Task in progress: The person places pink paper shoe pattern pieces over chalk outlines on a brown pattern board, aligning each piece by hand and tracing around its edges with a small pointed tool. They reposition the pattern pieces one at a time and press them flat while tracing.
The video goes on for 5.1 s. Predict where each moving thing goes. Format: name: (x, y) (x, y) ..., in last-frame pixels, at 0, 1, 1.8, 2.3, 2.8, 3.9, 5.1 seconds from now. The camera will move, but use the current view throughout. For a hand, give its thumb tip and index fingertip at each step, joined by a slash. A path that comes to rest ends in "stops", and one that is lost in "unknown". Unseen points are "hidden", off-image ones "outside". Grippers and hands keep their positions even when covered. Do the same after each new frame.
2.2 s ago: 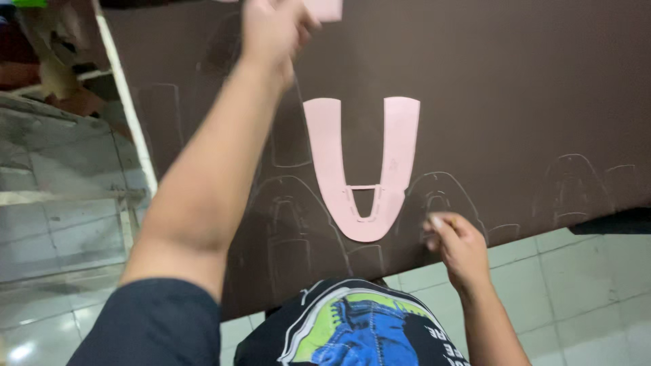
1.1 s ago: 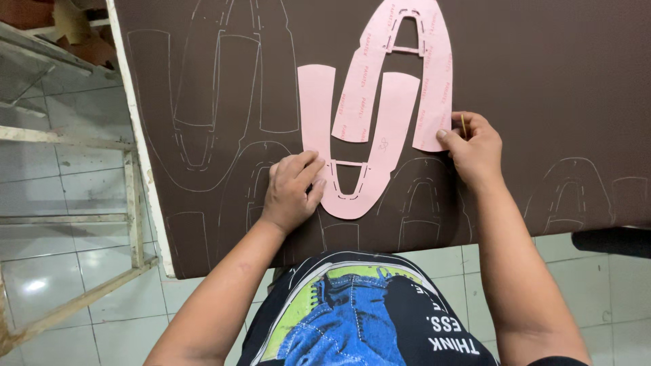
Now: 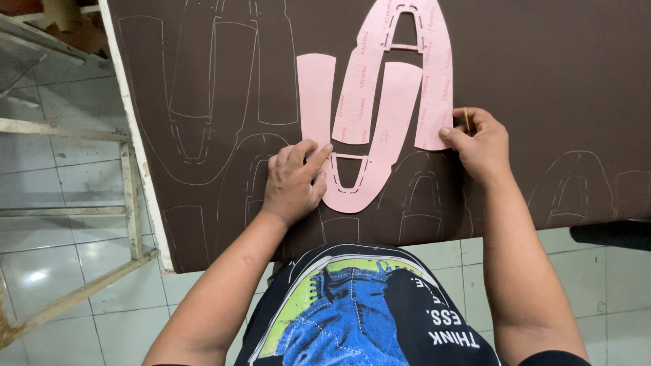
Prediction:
left hand: (322, 177)/(330, 148) (329, 193)/(328, 148) (330, 212)/(335, 164) (330, 212)/(336, 163) (330, 208)/(335, 162) (352, 213)/(356, 182) (348, 212)/(356, 188)

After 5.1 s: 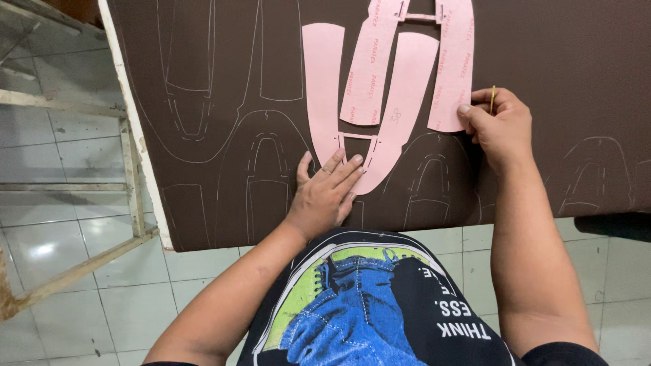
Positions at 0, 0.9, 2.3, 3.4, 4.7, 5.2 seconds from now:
pink shoe pattern with red print: (457, 47) (456, 48) (455, 49) (457, 48) (453, 50) (483, 12)
thin yellow tracing pen: (492, 99) (493, 98) (493, 97) (496, 95) (493, 96) (542, 56)
left hand: (351, 195)/(361, 170) (352, 195)/(363, 169) (353, 195)/(363, 169) (354, 184)/(363, 171) (354, 184)/(340, 134) (340, 179)/(339, 139)
right hand: (464, 108)/(469, 101) (464, 107)/(470, 100) (466, 107)/(471, 100) (469, 102)/(474, 100) (469, 100)/(472, 96) (519, 53)/(526, 43)

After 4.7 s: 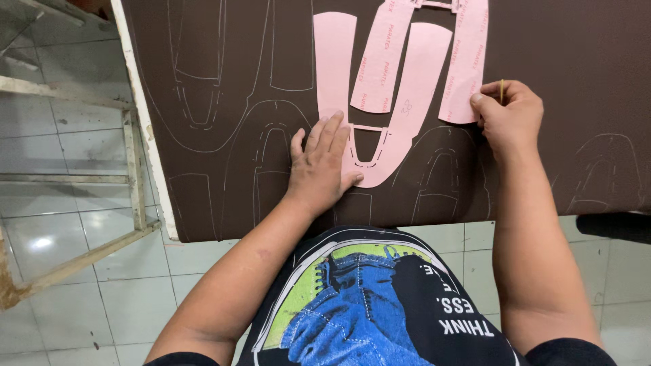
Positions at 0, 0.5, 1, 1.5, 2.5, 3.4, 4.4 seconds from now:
plain pink U-shaped shoe pattern: (410, 108) (409, 108) (409, 107) (409, 107) (429, 87) (427, 111) (426, 104)
pink shoe pattern with red print: (470, 39) outside stops
thin yellow tracing pen: (501, 91) (553, 52) (446, 102) (446, 104) hidden hidden (379, 4)
left hand: (359, 179)/(347, 128) (345, 173)/(345, 132) (342, 172)/(325, 121) (343, 172)/(328, 124) (368, 159)/(353, 125) (349, 132)/(361, 75) (350, 166)/(357, 86)
right hand: (478, 95)/(481, 92) (530, 48)/(538, 39) (430, 123)/(438, 93) (427, 124)/(438, 93) (341, 113)/(341, 108) (318, 18)/(322, 16) outside

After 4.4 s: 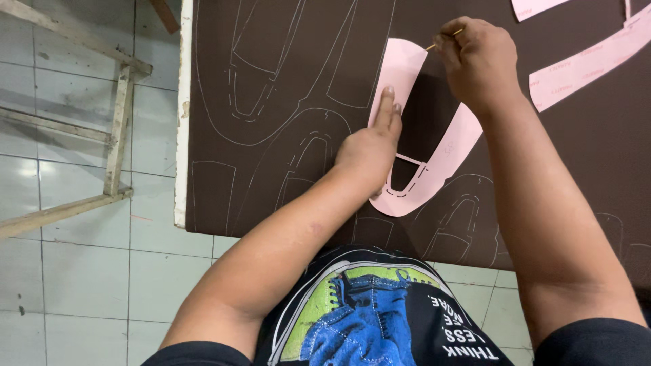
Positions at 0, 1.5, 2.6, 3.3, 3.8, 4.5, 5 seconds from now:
plain pink U-shaped shoe pattern: (455, 144) (453, 139) (449, 140) (445, 147) stops
thin yellow tracing pen: (441, 41) (415, 164) (441, 161) (480, 82) (486, 74) (471, 146) (419, 205)
left hand: (366, 185)/(391, 110) (369, 190)/(383, 105) (374, 156)/(386, 120) (391, 169)/(425, 150) (387, 168)/(429, 148) (377, 176)/(426, 149) (382, 168)/(424, 146)
right hand: (438, 31)/(441, 29) (404, 159)/(406, 154) (434, 162)/(435, 158) (479, 81)/(480, 80) (499, 62)/(496, 63) (477, 146)/(476, 146) (419, 214)/(420, 209)

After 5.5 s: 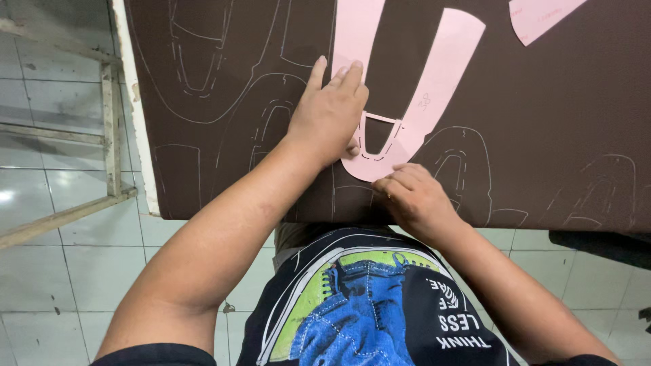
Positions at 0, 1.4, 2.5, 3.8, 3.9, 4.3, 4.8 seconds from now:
plain pink U-shaped shoe pattern: (426, 102) (454, 59) (429, 103) stops
thin yellow tracing pen: hidden (374, 86) (382, 136) (426, 132) (416, 135) (421, 149) (407, 159)
left hand: (351, 149)/(360, 88) (357, 112)/(369, 88) (359, 161)/(356, 104) (358, 158)/(353, 95) (359, 156)/(355, 91) (357, 169)/(354, 96) (357, 168)/(354, 92)
right hand: (383, 197)/(378, 186) (378, 91)/(379, 81) (382, 144)/(380, 136) (413, 129)/(415, 126) (411, 137)/(410, 129) (405, 148)/(406, 143) (400, 160)/(400, 155)

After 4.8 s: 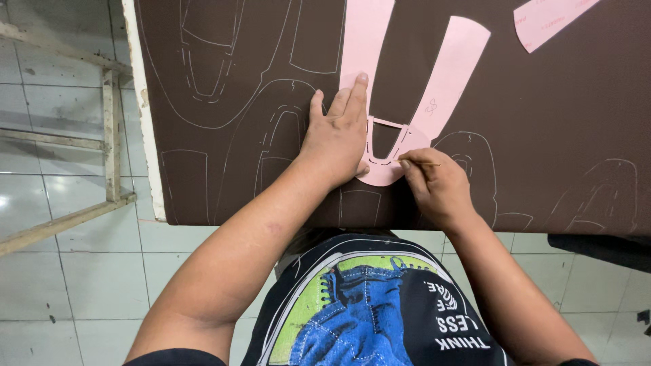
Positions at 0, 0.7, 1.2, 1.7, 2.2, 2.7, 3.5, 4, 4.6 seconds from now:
plain pink U-shaped shoe pattern: (433, 107) (434, 108) (434, 107) (437, 105) (439, 103) (438, 101) (425, 103) (416, 102) (358, 117)
pink shoe pattern with red print: (551, 16) (551, 16) (551, 16) (551, 16) (551, 16) (551, 16) (551, 16) outside outside
thin yellow tracing pen: (412, 164) (401, 166) (390, 153) (400, 127) (392, 130) (424, 128) (443, 117) (541, 16) outside
left hand: (361, 172)/(358, 98) (362, 172)/(359, 105) (363, 163)/(360, 100) (360, 168)/(362, 95) (359, 152)/(361, 96) (360, 173)/(360, 95) (351, 172)/(350, 92) (356, 121)/(320, 90) (290, 144)/(270, 132)
right hand: (405, 164)/(404, 160) (390, 170)/(386, 163) (382, 159)/(380, 151) (382, 128)/(382, 121) (381, 133)/(380, 124) (412, 126)/(408, 120) (443, 118)/(434, 112) (523, 23)/(540, 8) outside

